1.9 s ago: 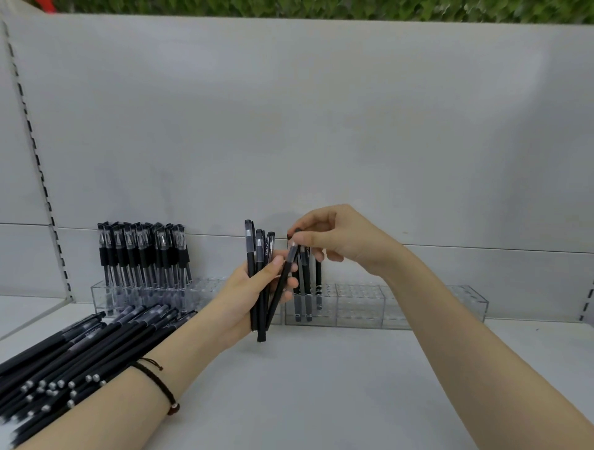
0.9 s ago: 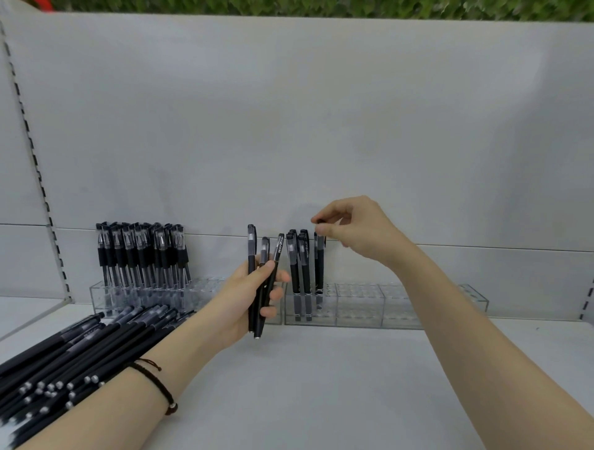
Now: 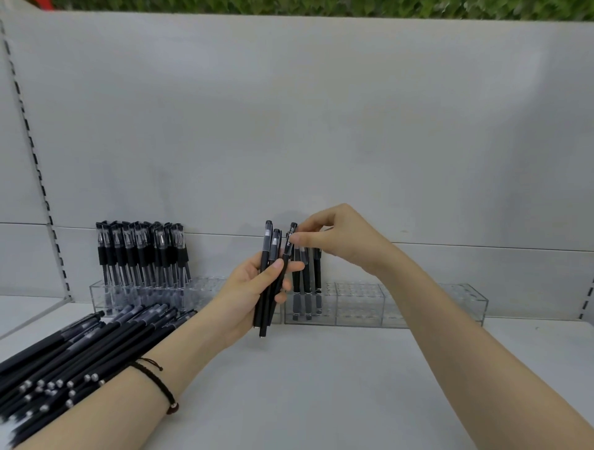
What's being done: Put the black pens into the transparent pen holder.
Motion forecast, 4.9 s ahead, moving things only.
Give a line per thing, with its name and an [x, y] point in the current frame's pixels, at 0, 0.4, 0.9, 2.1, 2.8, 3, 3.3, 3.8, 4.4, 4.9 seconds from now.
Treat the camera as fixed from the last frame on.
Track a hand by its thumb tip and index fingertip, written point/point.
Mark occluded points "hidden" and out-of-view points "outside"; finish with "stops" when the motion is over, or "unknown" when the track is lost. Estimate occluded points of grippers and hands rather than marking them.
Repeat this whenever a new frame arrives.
black pen: [280, 276] [328, 236] [320, 275] stops
black pen: [270, 281] [259, 280] [262, 281] [319, 229] [335, 241] [338, 248] [330, 269] stops
black pen: [263, 273] [252, 272] [254, 272] [265, 270] [275, 278] [276, 278] [277, 276] [283, 274] [342, 240] [330, 273]
left hand: [283, 259]/[295, 253] [268, 256]/[280, 254] [267, 256]/[271, 261] [272, 257]/[283, 266] [281, 261]/[294, 271] [281, 261]/[294, 271] [282, 260]/[296, 270] [288, 260]/[303, 269] [315, 303]/[303, 307] [320, 332]/[299, 325]
right hand: [290, 236]/[293, 237] [333, 197]/[336, 202] [319, 248]/[327, 248] [334, 191]/[333, 200] [342, 206]/[343, 210] [343, 215]/[345, 219] [322, 241]/[337, 256] [294, 240]/[295, 248] [348, 199]/[356, 206] [326, 247]/[339, 256]

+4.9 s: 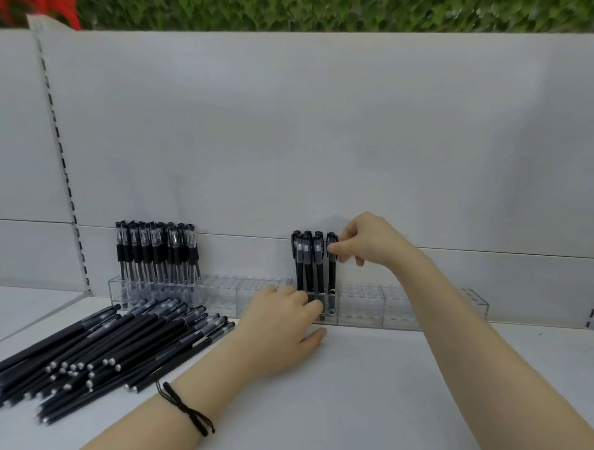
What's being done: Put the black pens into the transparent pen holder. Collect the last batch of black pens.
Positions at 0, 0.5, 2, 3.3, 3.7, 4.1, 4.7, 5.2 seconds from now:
black pen: [332, 274] [326, 261] hidden hidden hidden hidden hidden hidden
bunch of black pens: hidden hidden [157, 342] [123, 282] [123, 288] [134, 295] [106, 272] [111, 282]
left hand: [321, 329]/[302, 323] [247, 313]/[237, 304] [136, 284]/[139, 288] [132, 268]/[148, 270] [135, 272]/[147, 279] [136, 276]/[162, 289] [117, 254]/[131, 264] [120, 256]/[142, 273]
right hand: [329, 248]/[342, 257] [300, 293]/[303, 286] [151, 296]/[164, 299] [166, 323]/[189, 320] [157, 274]/[167, 285] [139, 261]/[152, 270] [164, 311]/[194, 318] [166, 318]/[178, 323]

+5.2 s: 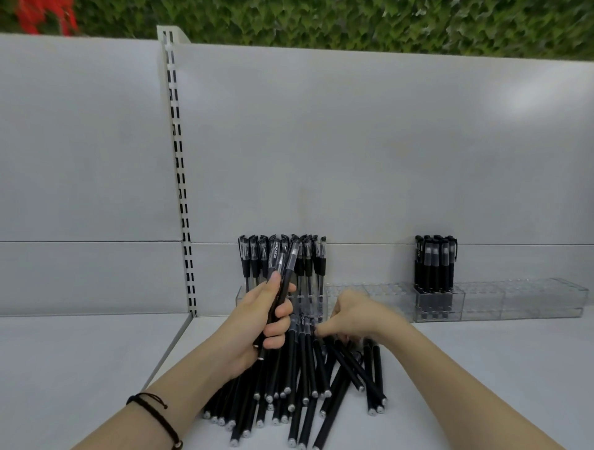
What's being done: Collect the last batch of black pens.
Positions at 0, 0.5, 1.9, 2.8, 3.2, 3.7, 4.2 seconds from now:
left hand: [284, 272]/[297, 287] [293, 290]/[301, 291] [286, 278]/[290, 289] [290, 278]/[283, 289] [288, 280]/[276, 290] [293, 284]/[282, 295] [295, 287]/[292, 297]
right hand: [316, 331]/[337, 334] [316, 300]/[332, 310] [310, 328]/[320, 324] [305, 304]/[324, 310] [315, 327]/[354, 325] [325, 339]/[344, 327] [308, 295]/[324, 301]

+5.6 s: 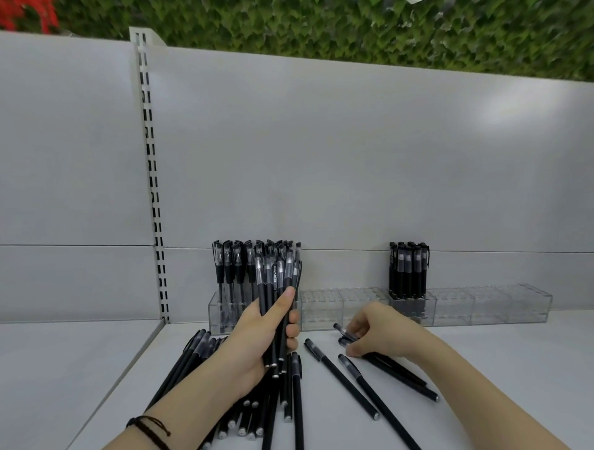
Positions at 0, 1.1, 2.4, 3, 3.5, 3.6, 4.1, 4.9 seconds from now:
bunch of black pens: [277, 314] [288, 325] [277, 316] [275, 318] [285, 322] [287, 321] [340, 295] [347, 309]
left hand: [297, 287]/[292, 303] [324, 318]/[311, 319] [308, 303]/[297, 318] [305, 303]/[301, 317] [309, 307]/[314, 307] [312, 306]/[319, 305] [375, 299]/[368, 282] [375, 333]/[369, 312]
right hand: [344, 352]/[344, 340] [298, 276]/[296, 273] [324, 356]/[336, 349] [325, 330]/[332, 325] [311, 279]/[311, 280] [311, 279]/[311, 278] [348, 262]/[355, 261] [353, 286]/[354, 251]

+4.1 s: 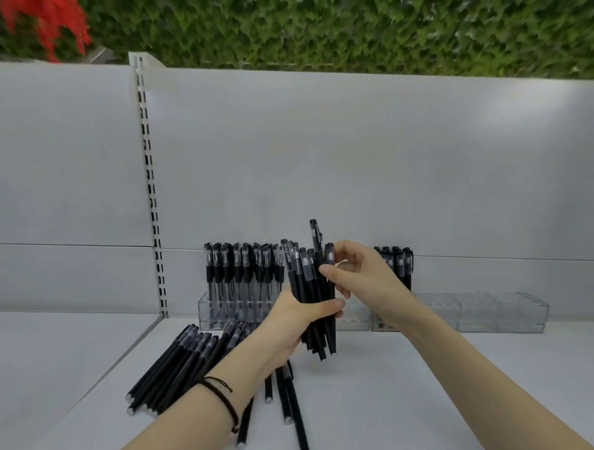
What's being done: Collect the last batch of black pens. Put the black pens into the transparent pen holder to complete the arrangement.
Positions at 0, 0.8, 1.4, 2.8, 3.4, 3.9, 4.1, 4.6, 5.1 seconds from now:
bunch of black pens: [311, 297] [319, 311] [312, 312] [395, 304] [383, 302] [393, 306] stops
black pen: hidden hidden [327, 295] [429, 270] [429, 266] [425, 285] [431, 285] stops
black pen: hidden hidden hidden hidden hidden [408, 300] [418, 290] [438, 256] [417, 280]
left hand: [344, 303]/[341, 285] [348, 335]/[344, 315] [338, 318]/[334, 312] [418, 301]/[414, 289] [407, 291]/[398, 288] [416, 295]/[412, 295] [421, 296]/[419, 295] [411, 289]/[410, 289] [415, 295]/[418, 295]
right hand: [319, 266]/[326, 265] [325, 289]/[326, 255] [342, 299]/[341, 296] [422, 264]/[425, 277] [422, 255]/[427, 263] [419, 266]/[424, 280] [422, 263]/[422, 277] [442, 239]/[442, 249] [415, 266]/[429, 282]

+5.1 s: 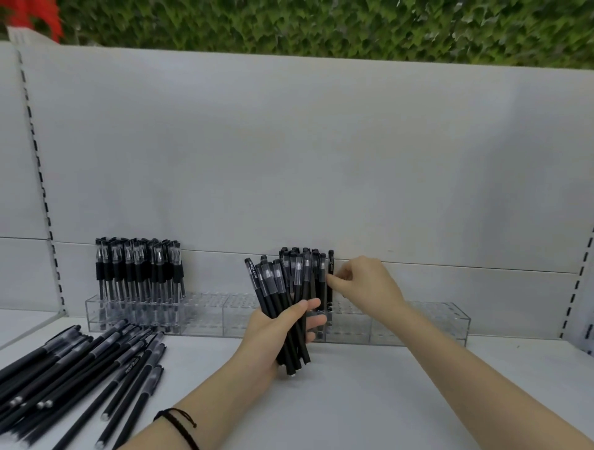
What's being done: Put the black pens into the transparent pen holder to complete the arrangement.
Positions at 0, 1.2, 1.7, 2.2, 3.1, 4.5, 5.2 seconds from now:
black pen: hidden [343, 265] [333, 287] [335, 285] hidden hidden hidden
black pen: hidden [304, 312] [307, 310] [346, 267] hidden hidden hidden
black pen: hidden hidden hidden hidden [310, 307] [331, 294] [331, 294]
black pen: hidden hidden hidden hidden hidden [309, 314] [356, 268]
left hand: [308, 302]/[314, 302] [306, 305]/[305, 297] [308, 304]/[307, 296] [309, 310]/[314, 306] [309, 302]/[311, 297] [313, 305]/[317, 309] [314, 307]/[328, 310]
right hand: [326, 270]/[343, 288] [349, 249]/[345, 251] [330, 268]/[337, 275] [344, 244]/[340, 251] [306, 282]/[309, 285] [345, 275]/[347, 287] [370, 235]/[367, 244]

